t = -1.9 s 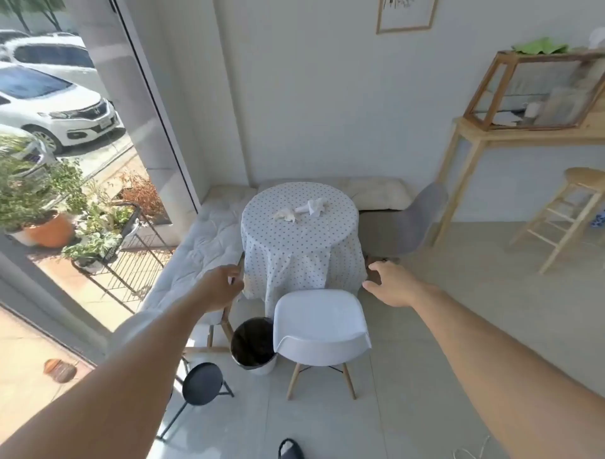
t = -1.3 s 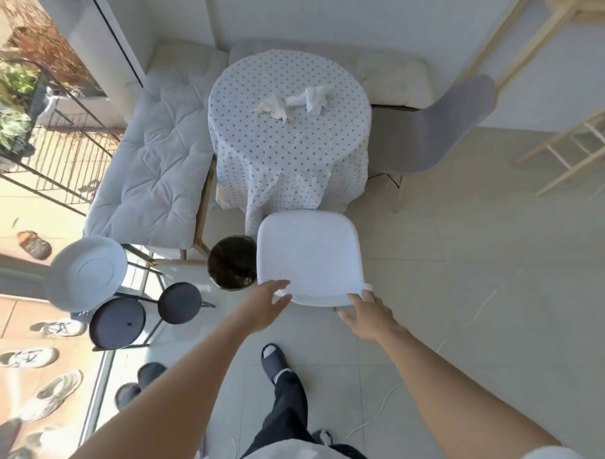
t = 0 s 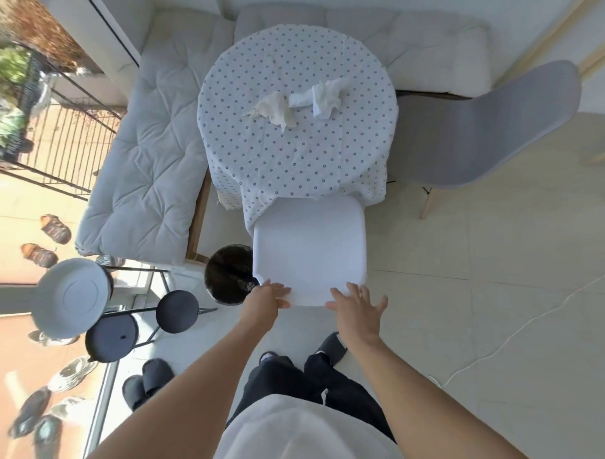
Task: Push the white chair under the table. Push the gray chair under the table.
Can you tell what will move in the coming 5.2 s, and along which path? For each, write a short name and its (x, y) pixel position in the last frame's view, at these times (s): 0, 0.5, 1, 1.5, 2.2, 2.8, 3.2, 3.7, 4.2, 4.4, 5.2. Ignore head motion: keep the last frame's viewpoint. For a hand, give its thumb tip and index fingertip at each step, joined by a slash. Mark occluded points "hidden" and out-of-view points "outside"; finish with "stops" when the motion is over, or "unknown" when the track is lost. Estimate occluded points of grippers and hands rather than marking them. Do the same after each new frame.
white chair: (309, 253) (303, 228) (297, 221) (356, 197) stops
left hand: (274, 301)/(287, 287) (272, 260)/(280, 249) (266, 248)/(276, 236) (283, 224)/(282, 224) (411, 160)/(404, 161) (565, 129)/(544, 129) (580, 109)/(562, 112) (597, 50)/(589, 62) (565, 42)/(558, 52) (560, 55)/(550, 64) (593, 104)/(569, 108)
right hand: (345, 314)/(334, 291) (322, 262)/(322, 254) (321, 250)/(318, 238) (341, 242)/(352, 238) (519, 204)/(524, 200) outside outside outside outside/(599, 47) (599, 61)/(581, 63) (597, 67)/(573, 71)

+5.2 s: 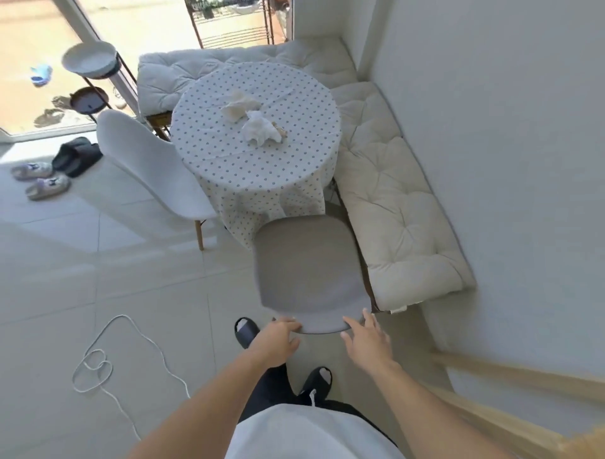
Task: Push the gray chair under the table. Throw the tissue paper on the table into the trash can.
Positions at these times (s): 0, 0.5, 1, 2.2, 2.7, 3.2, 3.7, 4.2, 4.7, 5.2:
gray chair: (310, 274) (310, 276) (303, 259) (303, 231) (311, 244) (309, 220) (306, 210) (292, 208) stops
left hand: (297, 337)/(299, 324) (306, 328)/(300, 323) (296, 299)/(292, 296) (304, 263)/(303, 256) (307, 278)/(304, 272) (303, 246)/(308, 241) (298, 224)/(297, 227) (274, 222)/(267, 221) (180, 208)/(175, 208) (37, 198)/(42, 196)
right hand: (344, 331)/(345, 316) (344, 327)/(359, 309) (331, 297)/(345, 282) (338, 248)/(345, 240) (341, 273)/(355, 269) (345, 234)/(352, 229) (337, 218)/(341, 211) (325, 207)/(332, 202) (253, 160)/(261, 150) (158, 139)/(171, 126)

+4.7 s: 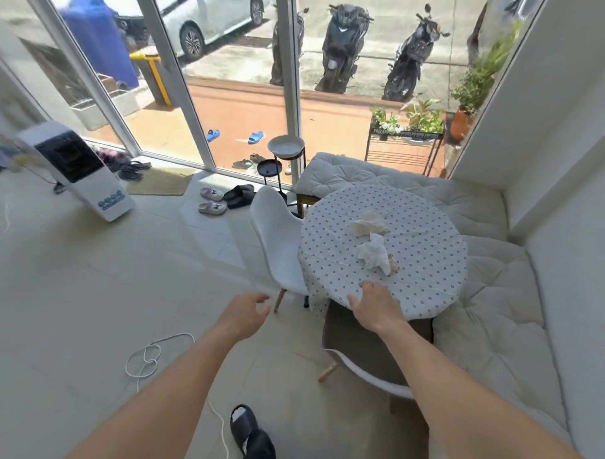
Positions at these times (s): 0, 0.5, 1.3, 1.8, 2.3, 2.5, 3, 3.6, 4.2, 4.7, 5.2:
flat cream tissue: (368, 224) (368, 224) (368, 224) (368, 224) (368, 224) (368, 224) (368, 224) (368, 225) (334, 193) (302, 167) (275, 158)
small white tissue: (374, 255) (374, 255) (374, 255) (374, 255) (374, 255) (374, 255) (374, 255) (367, 246) (336, 212) (306, 177) (273, 161)
left hand: (269, 304)/(267, 298) (193, 246)/(196, 242) (210, 182)/(216, 182) (260, 168)/(266, 171) (304, 163)/(309, 168) (316, 166)/(321, 171) (353, 196)/(353, 199) (356, 214)/(358, 216) (326, 171)/(325, 171) (288, 144)/(288, 145) (260, 132)/(259, 133)
right hand: (350, 294)/(363, 284) (287, 240)/(302, 232) (275, 197)/(286, 197) (310, 193)/(319, 197) (328, 199)/(338, 207) (335, 206)/(344, 215) (370, 232)/(380, 240) (372, 240)/(372, 243) (334, 203)/(335, 204) (299, 172)/(300, 172) (270, 157)/(270, 158)

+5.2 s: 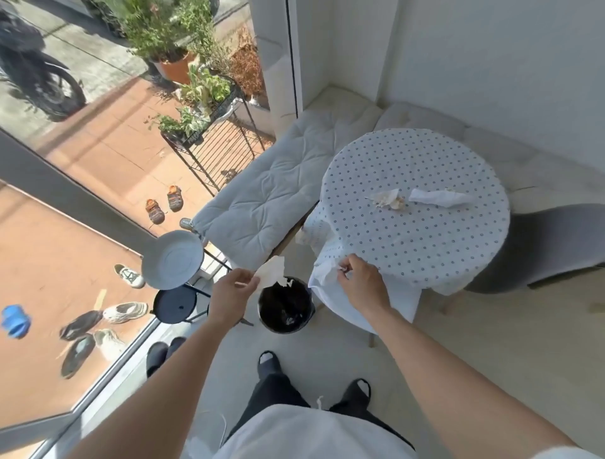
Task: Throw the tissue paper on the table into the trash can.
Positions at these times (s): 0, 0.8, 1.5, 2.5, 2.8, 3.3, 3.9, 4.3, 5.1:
flat cream tissue: (270, 273) (249, 288) (272, 314) (283, 311) stops
small white tissue: (326, 272) (275, 290) (285, 301) hidden hidden hidden hidden hidden hidden
left hand: (258, 278)/(256, 281) (226, 278)/(226, 281) (259, 298)/(260, 300) (248, 289)/(251, 288) (232, 289)/(238, 289) (253, 245)/(258, 245) (325, 200)/(330, 201) (366, 190)/(369, 190) (384, 201)/(383, 195)
right hand: (341, 271)/(343, 271) (282, 285)/(281, 284) (286, 304)/(287, 300) (270, 289)/(275, 282) (261, 284)/(268, 274) (317, 258)/(325, 249) (411, 217)/(417, 212) (432, 198)/(440, 193) (429, 217)/(430, 214)

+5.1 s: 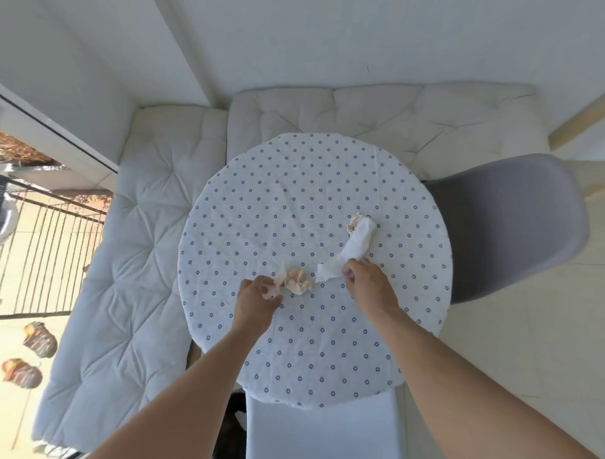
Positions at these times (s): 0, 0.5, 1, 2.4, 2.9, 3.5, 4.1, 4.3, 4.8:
thin cream tissue scrap: (276, 283) (266, 302) (176, 398) outside outside outside hidden hidden hidden
long white tissue: (350, 253) (351, 251) (305, 316) (260, 451) (266, 435) (245, 432) stops
left hand: (279, 296)/(273, 283) (264, 311)/(260, 309) (181, 415)/(173, 429) outside outside outside outside outside outside
right hand: (350, 281)/(348, 277) (348, 270)/(345, 271) (305, 372)/(300, 371) outside outside outside outside outside outside

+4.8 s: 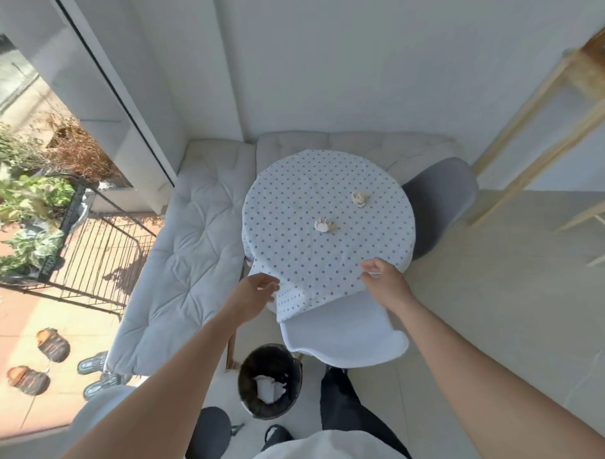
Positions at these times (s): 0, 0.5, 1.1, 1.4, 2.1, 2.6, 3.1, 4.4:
crumpled beige tissue ball: (323, 225) (323, 225) (323, 225) (327, 229) (312, 237) (262, 296) (224, 357) (257, 372)
twisted beige tissue ball: (360, 199) (360, 199) (360, 199) (358, 197) (352, 219) (322, 288) (274, 342) (265, 371)
left hand: (272, 283)/(278, 283) (308, 232)/(312, 233) (331, 221)/(322, 210) (332, 230)/(329, 221) (313, 232)/(314, 232) (264, 294)/(263, 291) (222, 362)/(219, 360) (248, 390)/(244, 387)
right hand: (364, 272)/(360, 264) (378, 216)/(375, 213) (360, 200)/(361, 189) (357, 206)/(358, 199) (359, 221)/(358, 217) (328, 293)/(328, 288) (282, 348)/(286, 345) (277, 376)/(278, 372)

